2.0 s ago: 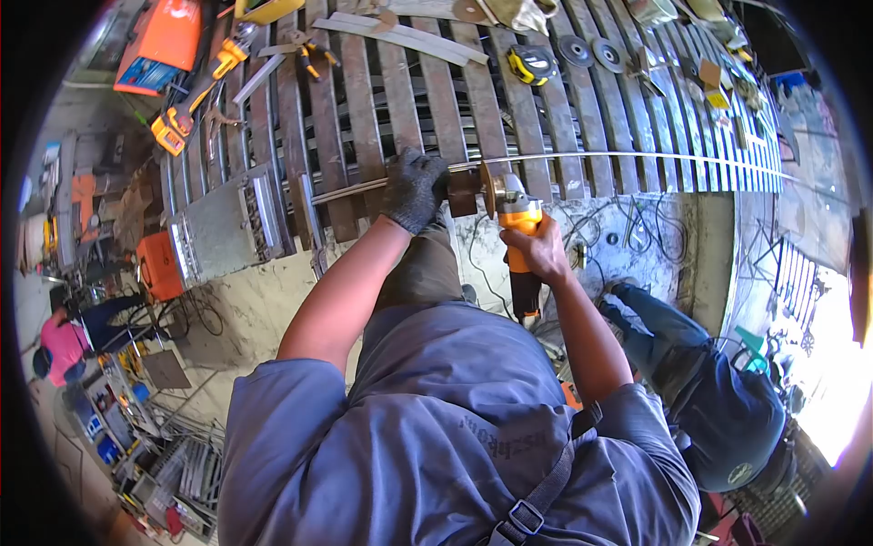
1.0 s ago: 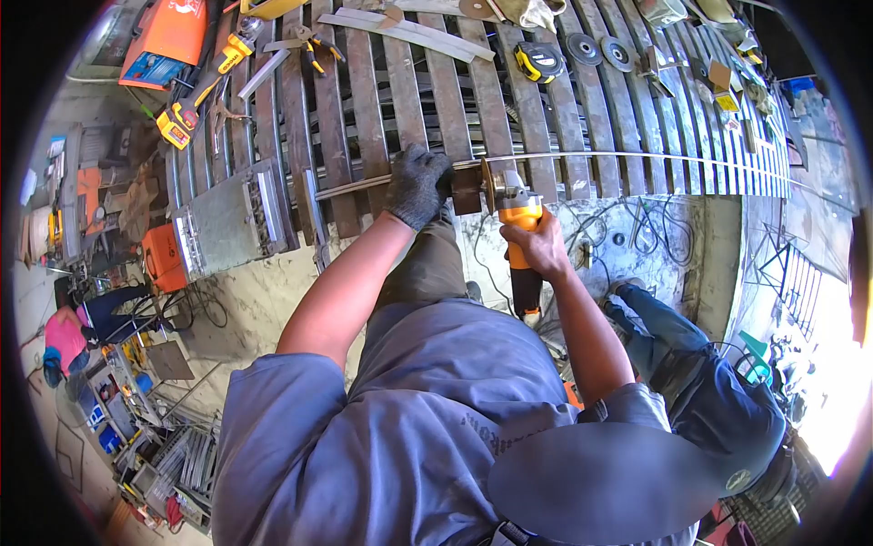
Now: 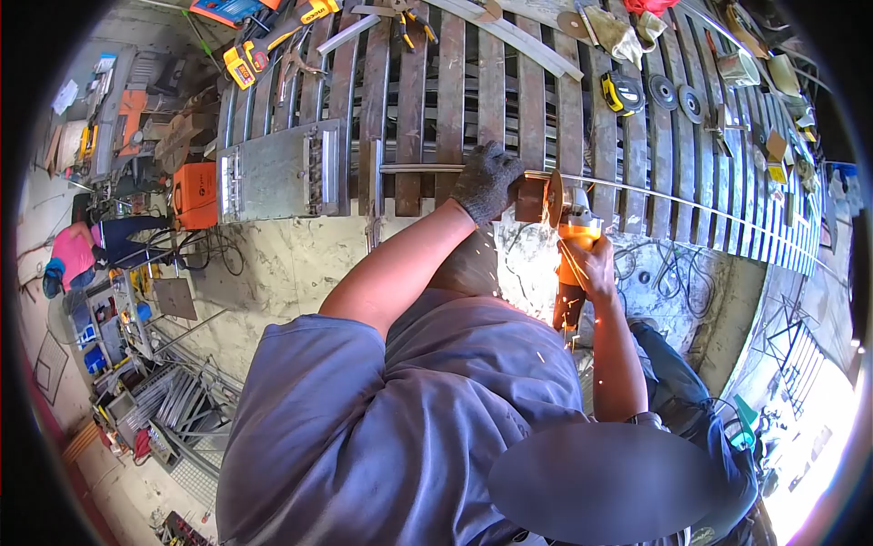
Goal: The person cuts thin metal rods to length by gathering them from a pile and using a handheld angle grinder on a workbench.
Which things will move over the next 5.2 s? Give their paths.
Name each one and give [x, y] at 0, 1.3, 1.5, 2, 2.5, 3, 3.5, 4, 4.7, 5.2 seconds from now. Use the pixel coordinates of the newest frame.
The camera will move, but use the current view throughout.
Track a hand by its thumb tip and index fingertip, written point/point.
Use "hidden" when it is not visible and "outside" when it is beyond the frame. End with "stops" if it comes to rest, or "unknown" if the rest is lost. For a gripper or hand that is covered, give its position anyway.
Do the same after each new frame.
orange angle grinder: [577, 243] [600, 263] [593, 254] [591, 246] [590, 244] [579, 241] [578, 240] [578, 234] stops
short thin metal rod: [461, 168] [472, 136] [470, 135] [465, 105] [453, 74] stops
long thin metal rod: [641, 191] [679, 202] [672, 199] [660, 195] [675, 202] [666, 196] [662, 195] stops
left hand: [519, 182]/[519, 175] [521, 160]/[514, 153] [511, 170]/[509, 162] [459, 114]/[465, 104] [522, 172]/[518, 162] [513, 176]/[515, 169] stops
right hand: [565, 244]/[568, 237] [586, 265]/[597, 253] [577, 255]/[590, 243] [575, 249]/[589, 238] [574, 247]/[595, 235] [564, 245]/[585, 232] [564, 244]/[585, 231] [563, 239]/[581, 229] stops

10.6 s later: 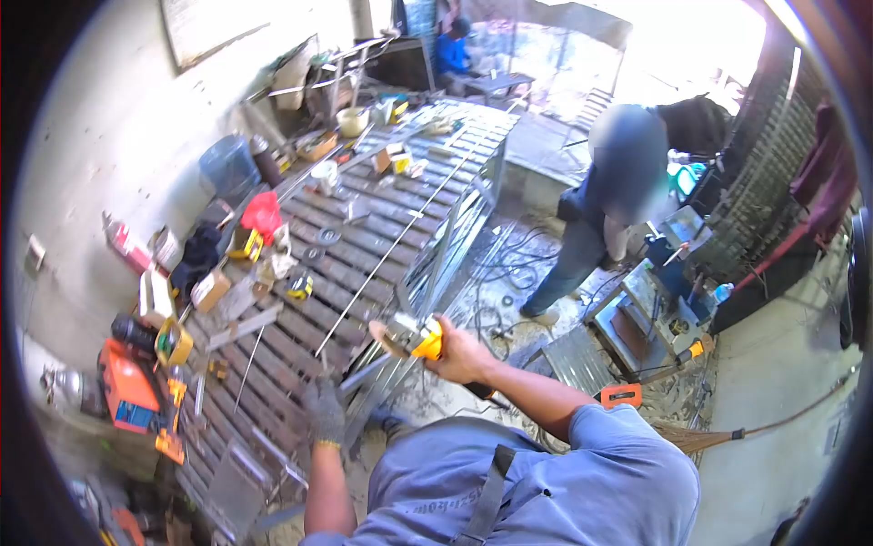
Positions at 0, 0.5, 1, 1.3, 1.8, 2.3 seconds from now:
orange angle grinder: [428, 345] [428, 404] [359, 521] outside outside [278, 502]
short thin metal rod: [325, 389] [367, 473] outside outside outside outside
left hand: [324, 377]/[336, 378] [362, 447]/[375, 449] outside outside outside outside
right hand: [431, 357]/[441, 314] [444, 423]/[437, 362] [384, 533]/[351, 486] outside outside [272, 505]/[270, 497]

